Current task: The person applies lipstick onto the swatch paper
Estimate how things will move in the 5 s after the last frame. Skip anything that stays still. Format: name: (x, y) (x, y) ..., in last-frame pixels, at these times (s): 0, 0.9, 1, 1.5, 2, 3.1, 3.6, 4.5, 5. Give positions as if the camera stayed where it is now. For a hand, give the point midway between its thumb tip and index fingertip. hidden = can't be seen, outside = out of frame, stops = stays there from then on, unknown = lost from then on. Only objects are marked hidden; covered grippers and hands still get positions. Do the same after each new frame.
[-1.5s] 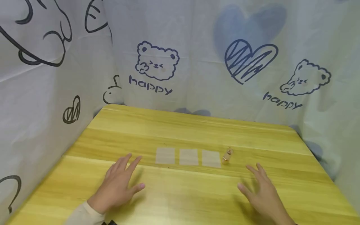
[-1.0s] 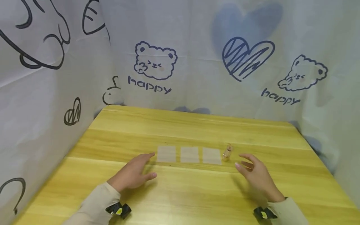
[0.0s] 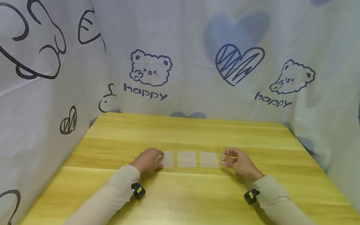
red lipstick in metallic tube: (224, 156) (224, 157) (224, 157) (223, 155) (221, 153) (207, 156) (200, 160) (197, 160) (200, 160)
clear plastic lipstick cap: (226, 151) (226, 152) (225, 152) (224, 149) (219, 148) (201, 155) (192, 160) (189, 160) (187, 160)
left hand: (164, 158) (164, 159) (164, 159) (164, 159) (169, 155) (185, 154) (190, 156) (190, 160) (187, 160)
right hand: (220, 155) (220, 158) (219, 158) (217, 155) (214, 152) (204, 155) (197, 157) (194, 159) (197, 158)

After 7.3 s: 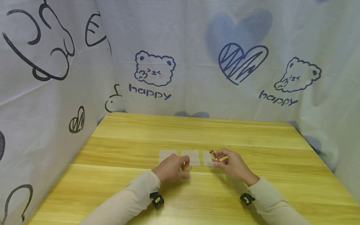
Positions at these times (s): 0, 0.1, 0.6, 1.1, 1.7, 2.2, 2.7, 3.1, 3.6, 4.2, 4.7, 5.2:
red lipstick in metallic tube: (215, 157) (215, 157) (215, 157) (214, 157) (210, 153) (204, 154) (202, 151) (202, 149) (203, 150) (201, 147) stops
clear plastic lipstick cap: (187, 168) (187, 169) (186, 172) (186, 172) (186, 176) stops
left hand: (187, 170) (187, 171) (186, 174) (189, 172) (196, 154) (198, 147) (196, 143) stops
right hand: (211, 157) (211, 157) (211, 158) (210, 157) (207, 153) (202, 154) (201, 152) (201, 150) (203, 145) (201, 147) stops

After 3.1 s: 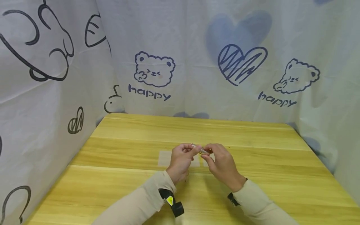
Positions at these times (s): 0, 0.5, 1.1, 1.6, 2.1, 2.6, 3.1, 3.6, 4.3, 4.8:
red lipstick in metallic tube: (201, 150) (203, 150) (200, 147) (200, 148) (200, 147) (199, 146) (197, 141) (194, 142) (186, 144) (181, 149)
left hand: (196, 144) (197, 143) (196, 143) (196, 143) (196, 142) (195, 142) (185, 142) (175, 146) (165, 156) (163, 158)
right hand: (200, 151) (203, 146) (201, 148) (200, 148) (200, 147) (200, 146) (198, 141) (194, 142) (186, 144) (181, 148)

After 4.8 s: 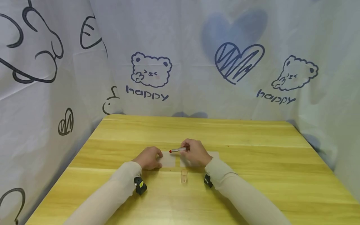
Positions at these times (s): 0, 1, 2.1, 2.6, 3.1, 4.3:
red lipstick in metallic tube: (179, 149) (176, 150) (174, 152) (173, 153) (173, 155) (171, 160)
right hand: (179, 148) (174, 148) (173, 150) (172, 152) (172, 153) (171, 158)

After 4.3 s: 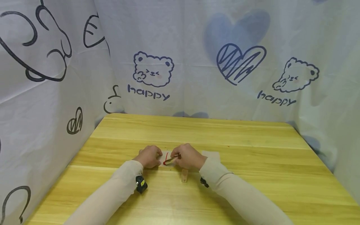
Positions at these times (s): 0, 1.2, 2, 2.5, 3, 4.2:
red lipstick in metallic tube: (172, 159) (172, 160) (179, 152) (186, 149) (192, 148) (196, 149)
left hand: (162, 157) (162, 157) (163, 156) (166, 154) (173, 154) (182, 155)
right hand: (171, 158) (171, 158) (178, 151) (185, 147) (190, 146) (194, 147)

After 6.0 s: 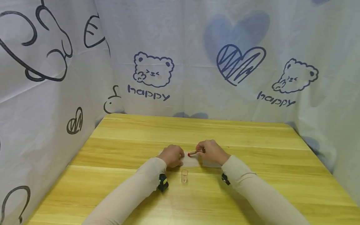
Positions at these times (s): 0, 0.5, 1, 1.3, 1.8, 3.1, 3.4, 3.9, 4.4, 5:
red lipstick in metallic tube: (196, 152) (196, 153) (197, 154) (197, 155) (197, 157) (198, 159) (200, 157) (204, 154) (211, 149) (215, 148)
right hand: (194, 151) (194, 151) (195, 153) (195, 153) (195, 154) (195, 156) (197, 155) (201, 151) (208, 148) (212, 147)

